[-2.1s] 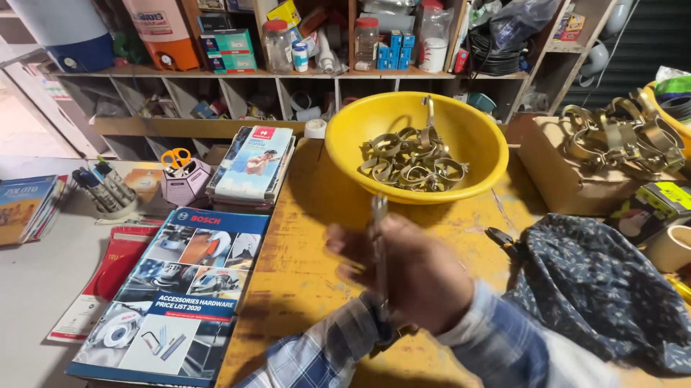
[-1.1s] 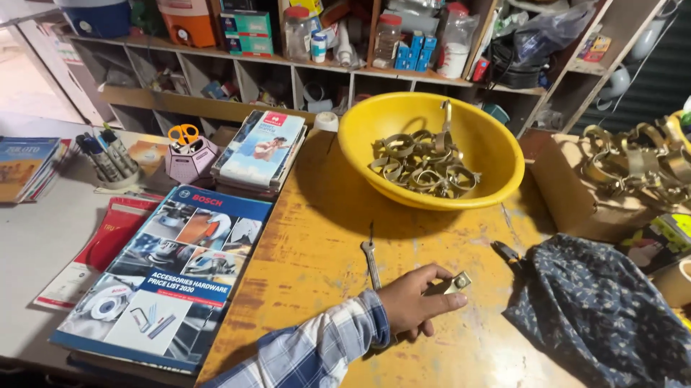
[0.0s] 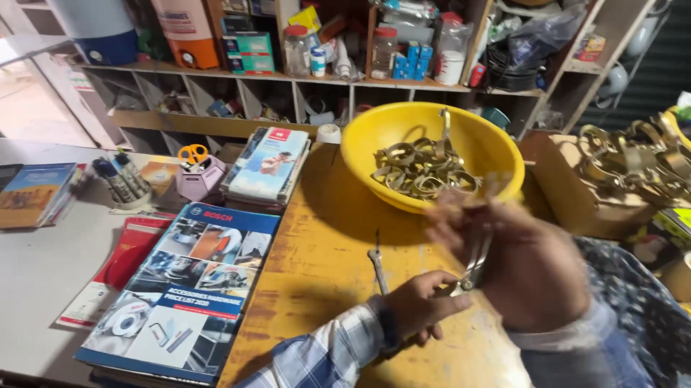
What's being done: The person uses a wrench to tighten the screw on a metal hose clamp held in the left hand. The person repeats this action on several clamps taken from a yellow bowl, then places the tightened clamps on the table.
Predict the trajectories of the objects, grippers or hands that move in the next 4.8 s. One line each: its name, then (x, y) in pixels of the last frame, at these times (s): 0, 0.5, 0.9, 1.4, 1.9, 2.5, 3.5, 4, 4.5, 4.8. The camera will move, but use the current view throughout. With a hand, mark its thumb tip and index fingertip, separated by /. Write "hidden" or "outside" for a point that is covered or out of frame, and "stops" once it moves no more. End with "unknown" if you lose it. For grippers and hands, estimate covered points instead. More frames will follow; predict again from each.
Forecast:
brass-coloured metal hose clamp: (451, 290) (447, 282) (448, 272) (454, 282) (460, 302) (455, 297) (367, 249) (365, 253) (404, 276) (405, 278)
long steel open-ended wrench: (482, 237) outside (498, 285) (487, 277) (498, 294) hidden (342, 170) (353, 178) (404, 199) (406, 200)
short steel open-ended wrench: (379, 275) (379, 275) (379, 275) (379, 275) (379, 275) (379, 275) (379, 275) (443, 241) (489, 279) (477, 288)
left hand: (471, 302)/(464, 290) (464, 285)/(460, 279) (465, 285)/(461, 268) (468, 303)/(469, 277) (479, 326)/(479, 296) (475, 310)/(471, 295) (363, 211)/(371, 206) (348, 210)/(366, 198) (398, 232)/(418, 229) (401, 235)/(421, 233)
right hand: (502, 206)/(474, 208) outside/(676, 189) (514, 300)/(504, 290) (502, 289)/(496, 283) (503, 298)/(503, 295) (489, 274)/(493, 273) (396, 276)/(406, 276) (452, 262)/(447, 263) (460, 265)/(468, 259) (446, 272)/(461, 265)

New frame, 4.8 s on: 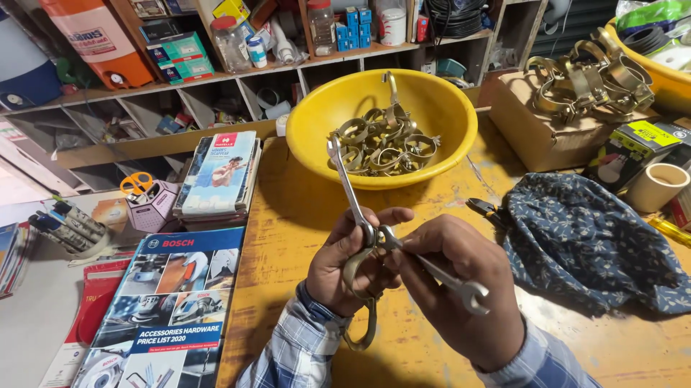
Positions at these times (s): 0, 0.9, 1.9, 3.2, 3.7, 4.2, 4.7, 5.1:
brass-coloured metal hose clamp: (365, 272) (387, 301) (366, 297) (411, 275) (428, 297) (410, 295) (410, 296) (411, 291)
long steel open-ended wrench: (349, 189) (391, 209) (375, 205) (472, 239) (468, 243) (473, 275) (483, 275) (473, 269)
short steel open-ended wrench: (434, 269) (466, 217) (451, 286) (512, 248) (497, 237) (515, 274) (513, 275) (479, 279)
left hand: (352, 227)/(372, 220) (383, 252)/(403, 250) (369, 244)/(391, 243) (428, 290)/(430, 254) (457, 324)/(438, 269) (434, 301)/(418, 266) (433, 307)/(421, 276) (440, 294)/(414, 265)
right hand: (402, 258)/(414, 247) (432, 231)/(443, 235) (422, 285)/(431, 276) (455, 239)/(465, 241) (450, 251)/(467, 249) (460, 280)/(466, 281) (459, 281)/(456, 276) (439, 287)/(436, 283)

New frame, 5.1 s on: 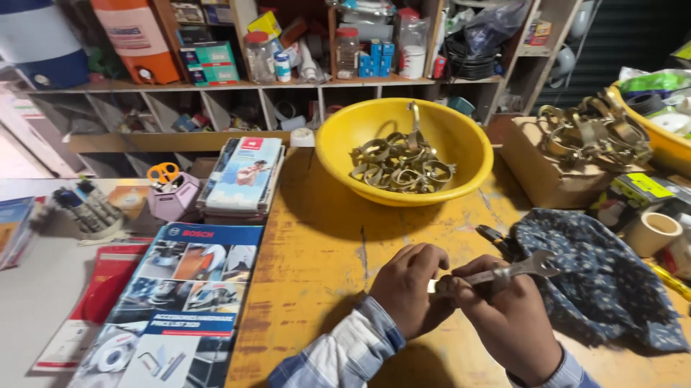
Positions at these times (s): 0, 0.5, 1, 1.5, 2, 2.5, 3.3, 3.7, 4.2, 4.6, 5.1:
brass-coloured metal hose clamp: (435, 287) (445, 274) (430, 264) (436, 261) (360, 275) (414, 247) (431, 264) (424, 262) (423, 264) (428, 273) (428, 270)
long steel open-ended wrench: (491, 275) (506, 249) (506, 249) (514, 243) (513, 236) (446, 180) (446, 240) (466, 201) (466, 199) (454, 228) (461, 215)
short steel open-ended wrench: (500, 280) (514, 250) (518, 249) (518, 254) (518, 251) (489, 245) (450, 249) (457, 242) (500, 210) (456, 214) (407, 210)
left hand: (461, 293)/(440, 264) (451, 285)/(445, 253) (449, 285)/(451, 254) (454, 280)/(463, 253) (456, 274)/(461, 263) (433, 254)/(419, 227) (451, 276)/(442, 252) (439, 269)/(429, 240) (437, 267)/(427, 237) (446, 279)/(438, 248) (445, 277)/(437, 252)
right hand: (459, 287)/(455, 285) (469, 258)/(469, 260) (471, 256)/(473, 262) (476, 251)/(477, 260) (476, 247)/(473, 260) (499, 262)/(488, 243) (471, 246)/(473, 251) (471, 245)/(463, 234) (520, 206)/(519, 192) (463, 216)/(465, 177) (419, 229)/(392, 193)

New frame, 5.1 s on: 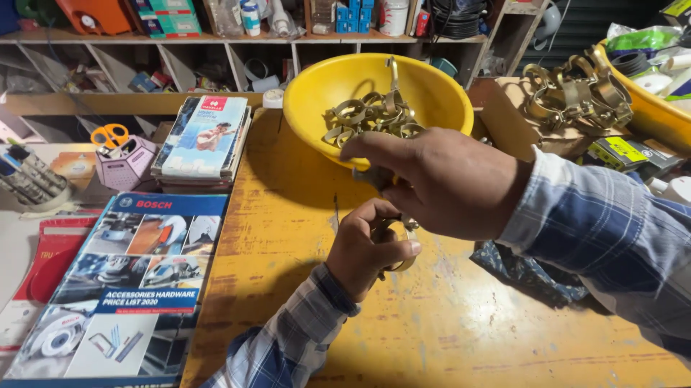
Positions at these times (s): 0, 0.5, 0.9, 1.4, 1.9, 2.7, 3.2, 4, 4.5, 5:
brass-coloured metal hose clamp: (398, 241) (394, 234) (394, 233) (398, 234) (393, 224) (390, 226) (379, 228) (392, 232) (382, 235) (386, 228)
long steel open-ended wrench: (434, 183) (442, 169) (426, 185) (432, 175) (438, 165) (428, 164) (422, 163) (425, 196) (431, 168) (434, 183)
short steel open-ended wrench: (376, 178) (452, 208) (436, 191) (438, 204) (440, 213) (451, 206) (459, 202) (421, 200) (432, 223) (426, 212)
left hand: (415, 249)/(408, 223) (404, 239)/(394, 208) (408, 242)/(397, 211) (408, 248)/(399, 219) (400, 238)/(392, 205) (405, 246)/(397, 224) (392, 231)/(385, 200) (405, 246)/(399, 217) (391, 235)/(385, 201) (403, 243)/(393, 213)
right hand: (389, 198)/(359, 159) (477, 204)/(492, 183) (459, 182)/(458, 138) (398, 215)/(356, 204) (464, 216)/(474, 195) (385, 213)/(351, 195) (483, 206)/(487, 201) (431, 200)/(418, 183) (454, 224)/(455, 226) (470, 207)/(464, 198)

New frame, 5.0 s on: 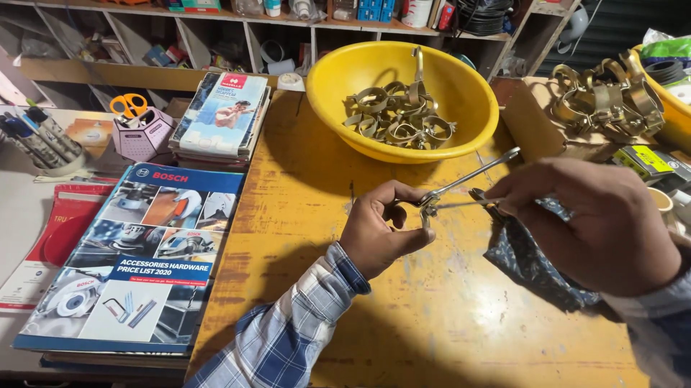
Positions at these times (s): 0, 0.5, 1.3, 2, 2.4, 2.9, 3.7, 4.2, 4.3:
long steel open-ended wrench: (471, 176) (446, 193) (466, 159) (464, 165) (472, 165) (476, 167) (462, 171) (458, 189) (456, 191)
short steel open-ended wrench: (466, 204) (449, 202) (463, 223) (463, 219) (464, 225) (462, 230) (475, 209) (448, 209) (446, 210)
right hand: (515, 202)/(510, 192) (480, 202)/(475, 193) (436, 214)/(440, 206) (438, 206)/(435, 213) (440, 212)/(439, 215) (439, 215)/(444, 216) (471, 229)/(467, 209) (488, 219)/(462, 205) (490, 224)/(470, 209)

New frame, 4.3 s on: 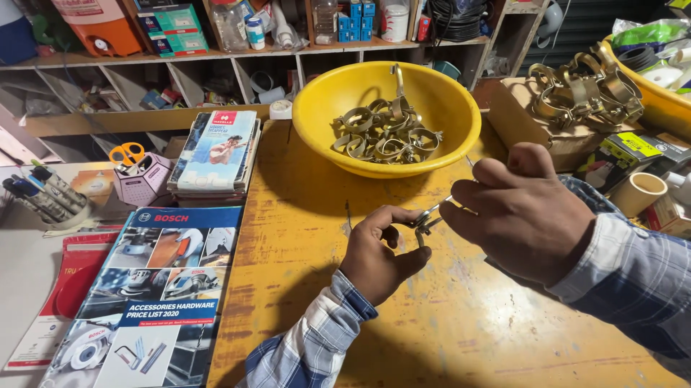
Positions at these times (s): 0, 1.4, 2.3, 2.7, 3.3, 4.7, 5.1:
brass-coloured metal hose clamp: (416, 238) (415, 233) (415, 238) (405, 235) (408, 230) (402, 231) (401, 236)
long steel open-ended wrench: (443, 203) (450, 201) (446, 209) (461, 181) (448, 196) (445, 192) (418, 220)
left hand: (428, 254)/(419, 222) (429, 251)/(422, 222) (427, 256)/(421, 224) (420, 246)/(413, 214) (420, 249)/(416, 215) (414, 244)/(407, 212) (414, 255)/(414, 223)
right hand: (479, 231)/(456, 219) (474, 220)/(464, 221) (463, 226)/(456, 221) (446, 226)/(448, 223) (463, 217)/(454, 213) (467, 213)/(461, 211) (451, 233)/(447, 235)

